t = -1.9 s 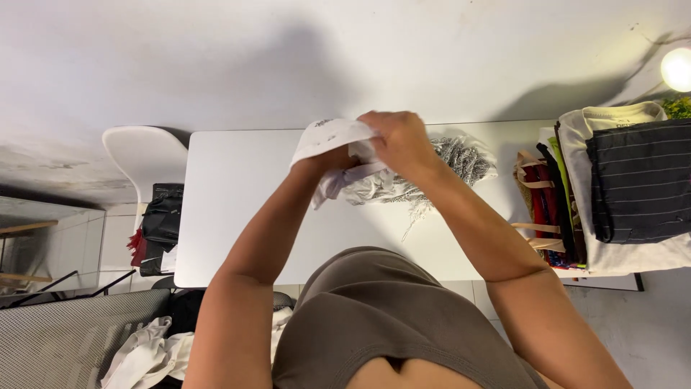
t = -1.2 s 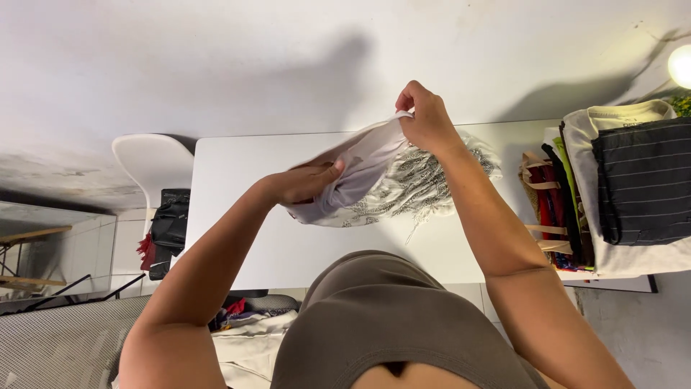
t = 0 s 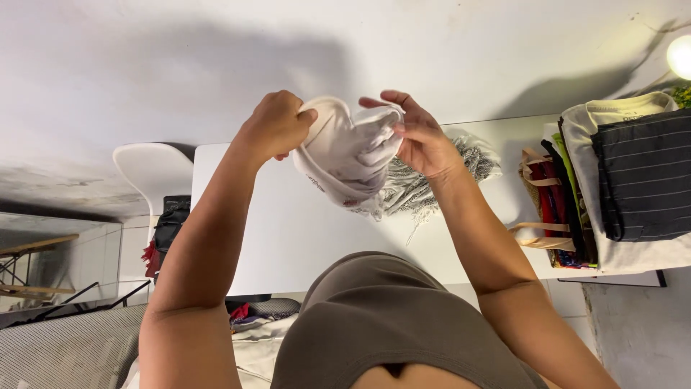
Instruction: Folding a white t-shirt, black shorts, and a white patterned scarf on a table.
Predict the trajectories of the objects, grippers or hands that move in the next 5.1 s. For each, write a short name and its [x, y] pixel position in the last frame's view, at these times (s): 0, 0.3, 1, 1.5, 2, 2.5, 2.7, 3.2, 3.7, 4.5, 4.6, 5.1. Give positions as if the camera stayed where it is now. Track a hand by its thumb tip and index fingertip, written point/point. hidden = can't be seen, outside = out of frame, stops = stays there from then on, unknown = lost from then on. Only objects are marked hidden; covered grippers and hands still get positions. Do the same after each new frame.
white patterned scarf: [378, 173] [368, 175] [373, 175] [359, 166] [362, 167] [342, 186] [347, 189] [349, 187] [348, 193] [345, 191] [341, 192] [329, 195]
left hand: [310, 113]/[291, 134] [278, 89]/[266, 100] [296, 133]/[301, 127] [246, 105]/[244, 97] [230, 84]/[215, 85] [194, 182]/[189, 181] [212, 215]/[207, 200] [287, 237]/[287, 230] [272, 228]/[273, 220] [305, 189]/[302, 186] [303, 190]/[300, 186] [245, 174]/[244, 174]
right hand: [387, 127]/[383, 100] [368, 163]/[377, 143] [387, 127]/[386, 127] [416, 139]/[425, 135] [441, 122]/[449, 120] [379, 205]/[377, 195] [385, 213]/[384, 205] [424, 183]/[408, 166] [414, 211]/[414, 195] [337, 206]/[329, 186] [329, 205]/[323, 187] [387, 150]/[389, 141]

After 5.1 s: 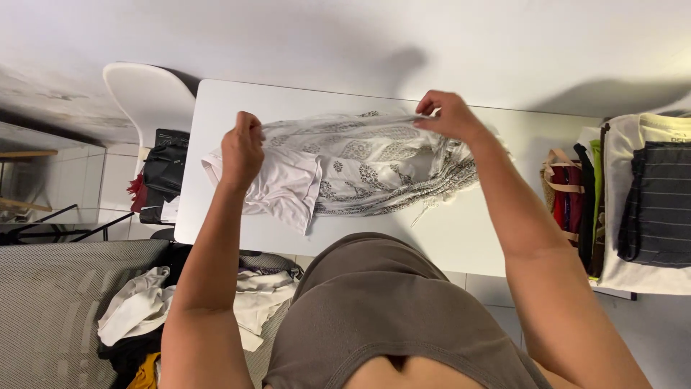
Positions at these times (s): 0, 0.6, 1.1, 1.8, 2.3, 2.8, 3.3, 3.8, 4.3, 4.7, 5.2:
white patterned scarf: [345, 164] [358, 155] [365, 164] [357, 137] [372, 159] [372, 162] [371, 166] [368, 166] [374, 165] [384, 173] [384, 166]
left hand: [258, 126]/[256, 126] [246, 149]/[246, 141] [436, 116]/[434, 87] [339, 4]/[338, 31] [335, 37]/[339, 40] [337, 45]/[339, 45] [344, 80]/[346, 79] [328, 86]/[328, 86] [353, 79]/[353, 78] [427, 133]/[428, 112] [438, 111]/[433, 111]
right hand: [415, 126]/[418, 116] [528, 105]/[525, 105] [444, 104]/[445, 91] [472, 151]/[470, 151] [473, 210]/[474, 207] [479, 189]/[484, 193] [473, 186]/[477, 188] [494, 190]/[493, 189] [501, 188]/[502, 190] [542, 160]/[535, 152] [510, 158]/[523, 144]

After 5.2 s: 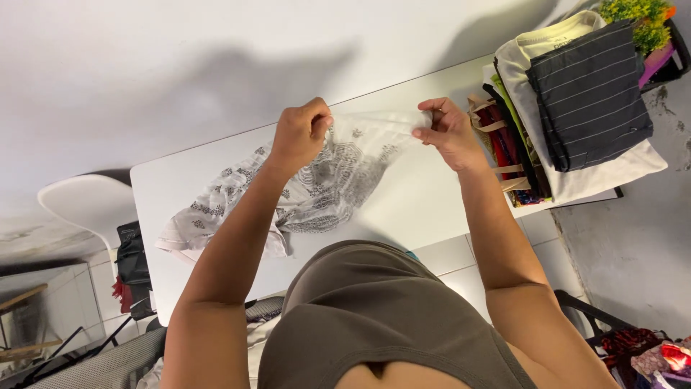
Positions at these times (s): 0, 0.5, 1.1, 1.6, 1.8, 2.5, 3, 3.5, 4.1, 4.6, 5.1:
white patterned scarf: [308, 186] [306, 173] [297, 180] [288, 195] [284, 203] [277, 195] [274, 202] [279, 208] [281, 195] stops
left hand: [329, 117]/[325, 119] [273, 79]/[273, 84] [273, 97]/[274, 63] [300, 149]/[317, 123] [332, 164]/[322, 158] [299, 122]/[297, 125] [312, 150]/[325, 145] [333, 170]/[328, 164] [320, 106]/[322, 104] [304, 77]/[290, 50] [311, 91]/[309, 66]
right hand: [415, 129]/[422, 112] [420, 140]/[427, 131] [388, 140]/[384, 130] [339, 147]/[344, 140] [340, 150]/[345, 142] [358, 133]/[349, 133] [348, 156]/[345, 157] [350, 156]/[342, 156] [337, 140]/[338, 137] [322, 90]/[322, 61] [322, 98]/[325, 93]

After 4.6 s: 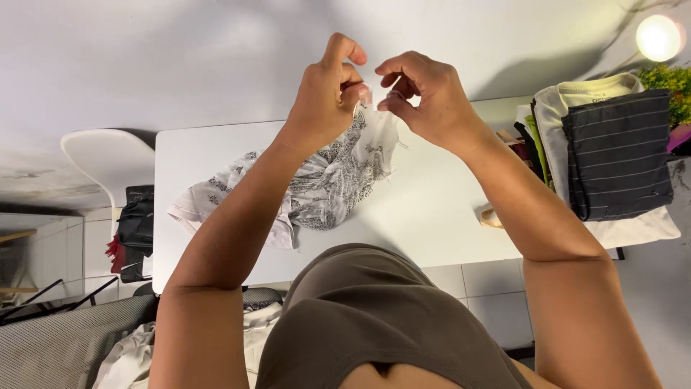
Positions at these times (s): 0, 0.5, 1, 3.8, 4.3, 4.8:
white patterned scarf: [308, 186] [311, 189] [302, 194] hidden [327, 124] [351, 160]
left hand: [361, 84]/[356, 57] [363, 99]/[368, 75] [347, 109]/[344, 82] unknown
right hand: [376, 100]/[384, 73] [376, 108]/[381, 103] [401, 82]/[402, 87] unknown

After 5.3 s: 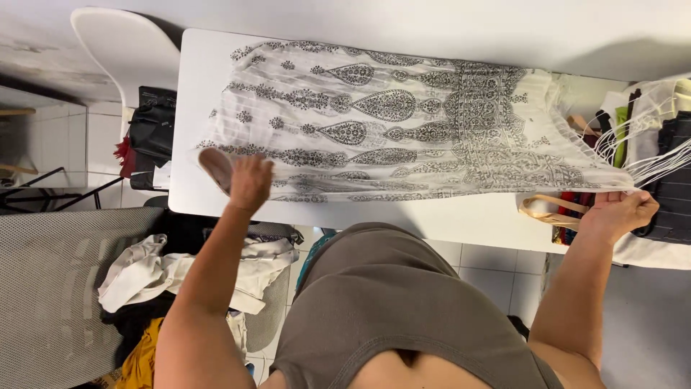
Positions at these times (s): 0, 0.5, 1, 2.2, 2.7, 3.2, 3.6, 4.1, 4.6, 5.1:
white patterned scarf: [383, 124] [384, 130] [385, 128] [385, 127] [383, 132] [389, 130] [380, 151] [370, 160] [377, 150] [378, 146]
left hand: [265, 172]/[266, 165] [294, 183]/[299, 179] [310, 188]/[312, 186] [297, 180]/[300, 182] [292, 202]/[295, 197] [252, 202]/[263, 186] [238, 218]/[248, 209] [224, 215]/[229, 205] [214, 132]/[213, 133] [197, 148]/[198, 150]
right hand: [649, 192]/[640, 191] [648, 198]/[639, 198] [656, 190]/[646, 189] [646, 175]/[639, 178] [648, 173]/[642, 173] outside/[690, 176] [582, 227]/[583, 231] [556, 252]/[561, 245] [570, 210]/[585, 212] [559, 205]/[555, 211]

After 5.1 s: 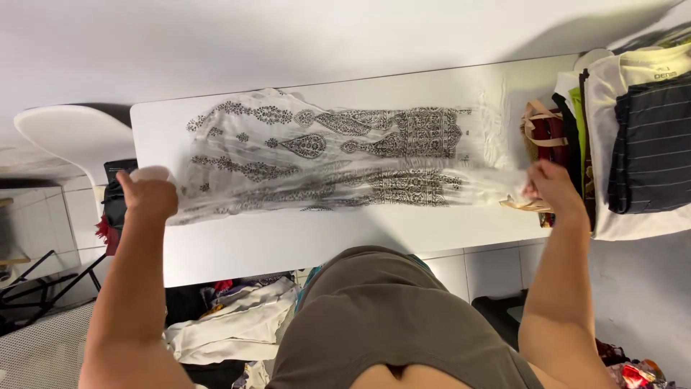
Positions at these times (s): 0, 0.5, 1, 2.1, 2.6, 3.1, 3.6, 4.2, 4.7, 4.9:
white patterned scarf: [340, 157] [333, 175] [337, 167] [334, 171] [341, 171] [339, 170] [333, 164] [328, 163] [330, 184] [333, 187]
left hand: [160, 204]/[163, 205] [192, 189]/[193, 191] [226, 188]/[224, 162] [222, 128]/[221, 115] [211, 170]/[210, 165] [196, 134]/[192, 134] [139, 129]/[138, 123] [113, 140]/[116, 133] [153, 211]/[153, 202] [192, 199]/[181, 186]
right hand: [529, 170]/[527, 176] [514, 169]/[518, 169] [499, 159]/[513, 161] [484, 122]/[503, 92] [492, 118]/[503, 111] [476, 124]/[482, 116] [493, 117]/[504, 112] [515, 125]/[521, 119] [512, 198]/[504, 189] [503, 190]/[516, 182]

